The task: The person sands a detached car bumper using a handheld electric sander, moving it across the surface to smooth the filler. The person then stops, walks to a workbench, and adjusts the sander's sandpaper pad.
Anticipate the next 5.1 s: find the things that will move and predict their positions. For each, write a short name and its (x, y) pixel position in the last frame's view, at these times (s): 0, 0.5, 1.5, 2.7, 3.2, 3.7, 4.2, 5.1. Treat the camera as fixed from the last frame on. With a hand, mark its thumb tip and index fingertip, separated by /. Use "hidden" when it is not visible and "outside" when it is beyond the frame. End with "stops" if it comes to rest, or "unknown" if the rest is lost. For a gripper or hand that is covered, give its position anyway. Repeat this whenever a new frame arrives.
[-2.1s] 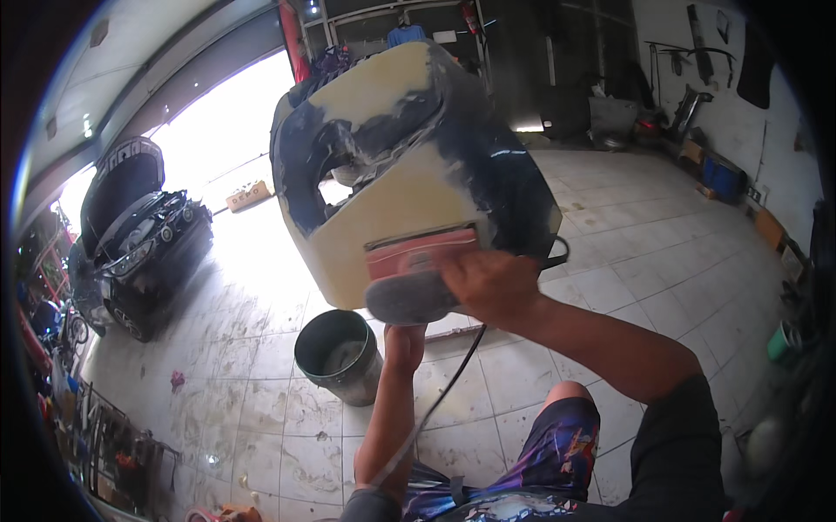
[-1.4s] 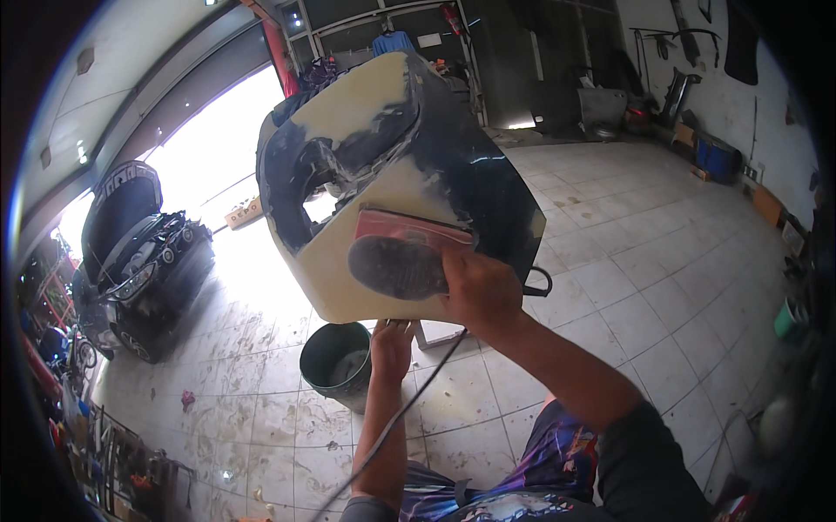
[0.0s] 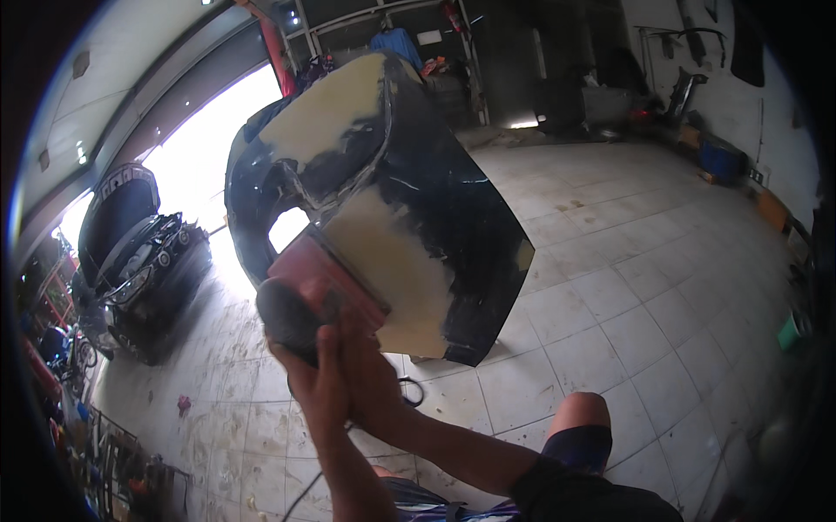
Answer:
red electric sander: (320, 298) (302, 318) (302, 320) (332, 320) (300, 327) (355, 320) (326, 324) (284, 335)
left hand: (321, 329)/(275, 318) (290, 328)/(239, 330) (297, 323)/(238, 329) (339, 325)/(265, 344) (300, 328)/(238, 347) (366, 329)/(285, 349) (335, 330)/(254, 347) (283, 331)/(225, 347)
right hand: (326, 361)/(336, 311) (519, 328)/(484, 304) (485, 364)/(470, 349) (491, 363)/(475, 341) (489, 361)/(474, 336) (490, 356)/(475, 335) (490, 356)/(475, 334) (494, 352)/(478, 328)

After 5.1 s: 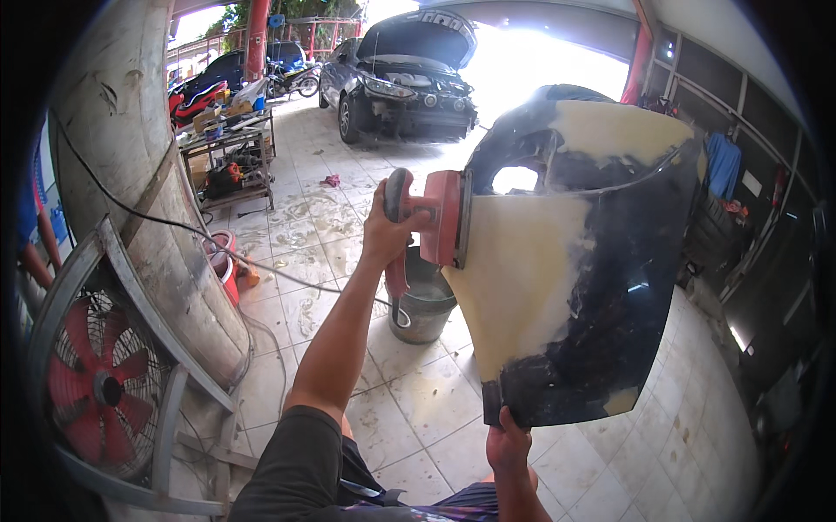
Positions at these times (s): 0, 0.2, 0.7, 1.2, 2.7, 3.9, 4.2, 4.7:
red electric sander: (428, 218) (453, 241) (465, 253) (436, 225) (496, 287) (479, 260) (459, 205) (486, 282)
black car bumper with beige filler patches: (583, 245) (584, 247) (578, 246) (578, 248) (573, 246) (565, 242) (561, 237) (573, 236)
left hand: (430, 214)/(389, 178) (452, 255)/(400, 198) (457, 269)/(409, 209) (431, 229)/(390, 187) (480, 314)/(434, 237) (470, 280)/(426, 206) (446, 214)/(422, 161) (479, 302)/(432, 223)
right hand: (502, 410)/(521, 386) (506, 411)/(525, 389) (502, 413)/(524, 390) (503, 413)/(525, 388) (502, 411)/(524, 390) (485, 403)/(488, 395) (471, 403)/(489, 388) (488, 400)/(485, 396)

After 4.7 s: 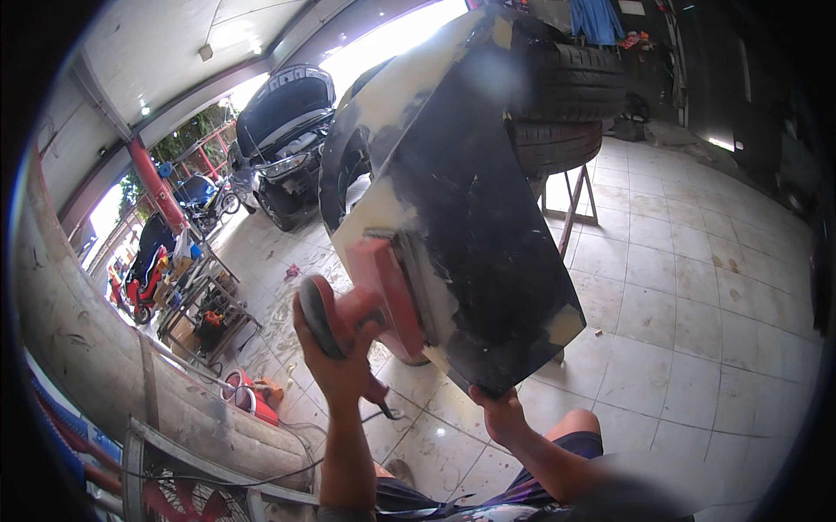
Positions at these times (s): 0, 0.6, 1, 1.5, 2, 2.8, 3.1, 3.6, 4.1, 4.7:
red electric sander: (370, 303) (327, 272) (382, 318) (323, 273) (370, 306) (334, 279) (367, 296) (333, 272) (350, 280) (326, 240)
black car bumper with beige filler patches: (451, 196) (450, 198) (450, 199) (451, 203) (460, 206) (460, 209) (463, 209) (457, 209) stops
left hand: (373, 323)/(298, 290) (323, 280)/(286, 257) (386, 341)/(312, 312) (318, 278)/(287, 260) (375, 326)/(306, 295) (332, 285)/(292, 269) (376, 316)/(305, 288) (324, 276)/(290, 262) (352, 296)/(298, 273) (321, 251)/(273, 233)
right hand: (472, 385)/(471, 383) (470, 388)/(470, 385) (480, 386)/(489, 370) (477, 393)/(490, 365) (487, 388)/(505, 362) (489, 391)/(506, 360) (493, 390)/(509, 360) (486, 391)/(501, 363) (489, 389)/(505, 362) (482, 392)/(495, 362)

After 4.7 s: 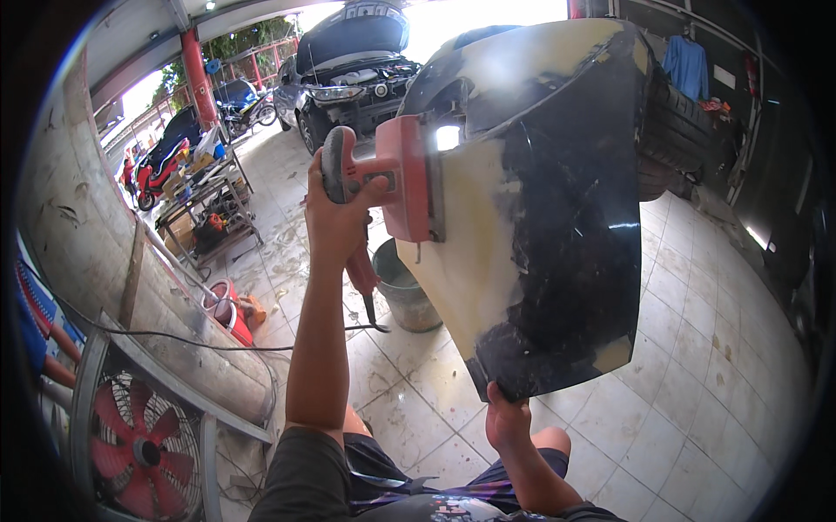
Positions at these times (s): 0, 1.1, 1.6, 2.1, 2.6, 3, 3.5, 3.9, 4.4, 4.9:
red electric sander: (388, 179) (411, 238) (372, 210) (441, 274) (403, 209) (433, 256) (440, 282) (412, 200) (444, 272) (441, 282)
left hand: (380, 188)/(329, 152) (412, 258)/(346, 211) (366, 211)/(332, 188) (445, 302)/(364, 235) (406, 226)/(341, 178) (443, 285)/(355, 216) (449, 302)/(366, 244) (418, 222)/(345, 172) (454, 300)/(367, 237) (453, 310)/(366, 247)

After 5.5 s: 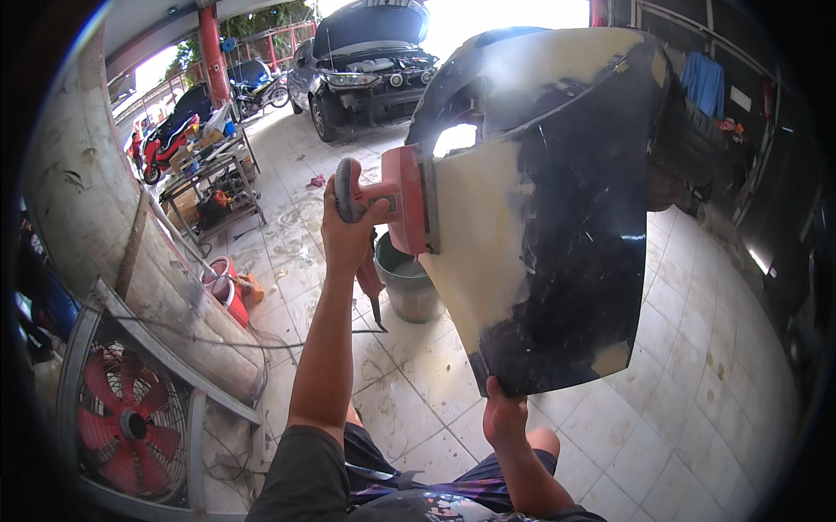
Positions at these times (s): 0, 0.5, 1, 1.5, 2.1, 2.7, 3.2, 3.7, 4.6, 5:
red electric sander: (389, 202) (405, 216) (434, 174) (442, 271) (441, 215) (438, 151) (440, 268) (377, 201) (429, 237) (376, 194)
left hand: (378, 203)/(345, 171) (404, 230)/(348, 188) (439, 190)/(361, 133) (449, 300)/(369, 231) (449, 240)/(367, 175) (446, 157)/(368, 108) (444, 297)/(372, 237) (374, 203)/(344, 174) (427, 262)/(360, 208) (367, 197)/(335, 174)

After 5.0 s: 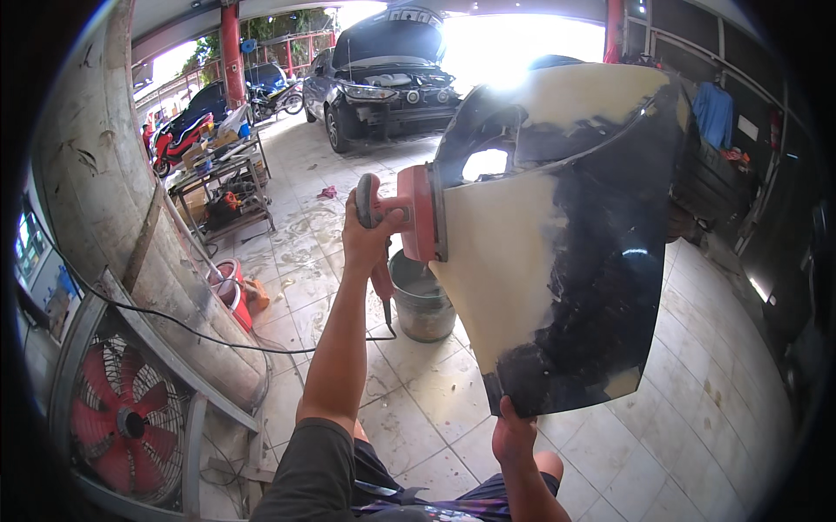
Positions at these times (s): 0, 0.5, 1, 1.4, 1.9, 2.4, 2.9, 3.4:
red electric sander: (402, 213) (464, 274) (486, 191) (481, 292) (439, 240) (423, 236) (487, 291) (415, 217)
left hand: (394, 215)/(362, 189) (459, 302)/(400, 237) (487, 214)/(413, 140) (484, 320)/(413, 250) (440, 253)/(381, 205) (420, 241)/(372, 206) (481, 323)/(418, 253) (415, 223)/(368, 190)

